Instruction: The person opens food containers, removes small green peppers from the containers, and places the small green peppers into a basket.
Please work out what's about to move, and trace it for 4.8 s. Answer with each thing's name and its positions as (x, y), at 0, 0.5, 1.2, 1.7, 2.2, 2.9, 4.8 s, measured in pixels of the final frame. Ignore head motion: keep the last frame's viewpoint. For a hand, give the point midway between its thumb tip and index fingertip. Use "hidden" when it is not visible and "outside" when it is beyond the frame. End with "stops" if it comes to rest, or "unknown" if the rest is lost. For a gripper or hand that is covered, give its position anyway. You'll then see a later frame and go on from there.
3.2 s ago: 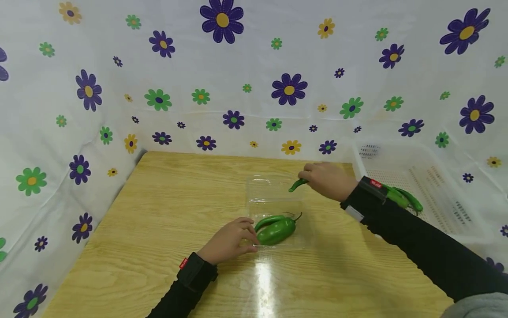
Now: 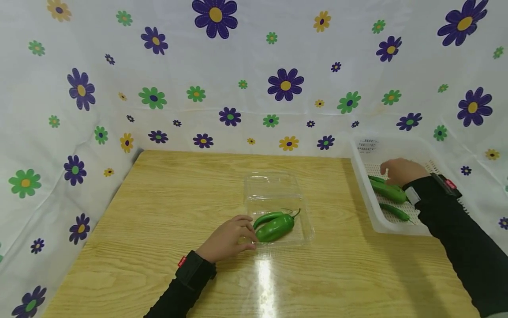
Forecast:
thin curved green pepper: (269, 216) (269, 216) (269, 216) (259, 221) (259, 217) (272, 196) hidden

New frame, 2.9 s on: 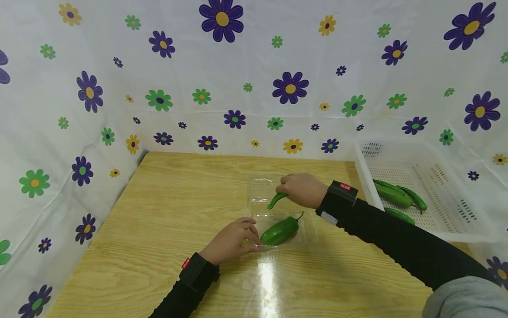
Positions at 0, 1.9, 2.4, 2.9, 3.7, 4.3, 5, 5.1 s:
thin curved green pepper: (278, 198) hidden hidden (387, 179) stops

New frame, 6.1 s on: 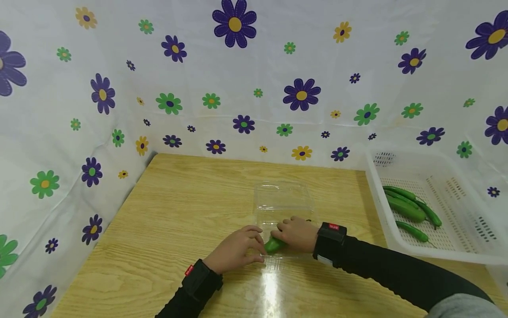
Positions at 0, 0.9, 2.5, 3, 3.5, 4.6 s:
plump green pepper with stem: (276, 244) (308, 191) hidden hidden (422, 193) hidden
right hand: (270, 234) (302, 188) unknown

